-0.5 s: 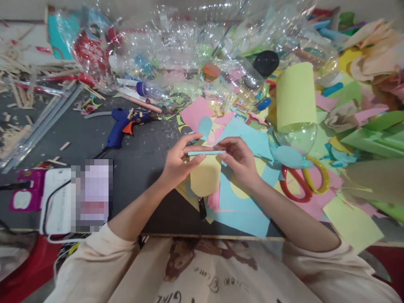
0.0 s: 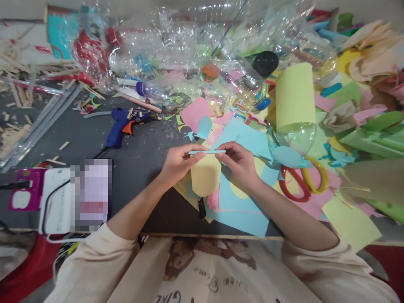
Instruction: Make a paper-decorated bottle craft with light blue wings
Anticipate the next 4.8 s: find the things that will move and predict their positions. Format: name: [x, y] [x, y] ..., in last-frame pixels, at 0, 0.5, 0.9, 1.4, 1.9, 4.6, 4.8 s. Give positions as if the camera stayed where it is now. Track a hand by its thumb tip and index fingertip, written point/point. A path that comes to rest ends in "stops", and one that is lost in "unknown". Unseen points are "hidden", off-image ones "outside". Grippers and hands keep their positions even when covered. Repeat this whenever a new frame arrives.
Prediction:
yellow rounded paper piece with light blue strip: [206, 172] [208, 175] [207, 175] [207, 173] [204, 172] [173, 163] [173, 163]
plastic bottle wrapped in yellow paper: [295, 109] [295, 109] [295, 109] [295, 109] [295, 109] [262, 159] [252, 162]
left hand: [206, 153]/[208, 154] [211, 157]/[209, 155] [211, 158]/[210, 154] [207, 154]/[209, 154] [202, 152]/[204, 152] [231, 165]/[240, 158] [215, 170]/[224, 162]
right hand: [214, 154]/[216, 153] [210, 157]/[212, 158] [210, 157]/[211, 159] [212, 156]/[213, 157] [212, 156]/[214, 155] [263, 180]/[275, 146] [252, 183]/[265, 149]

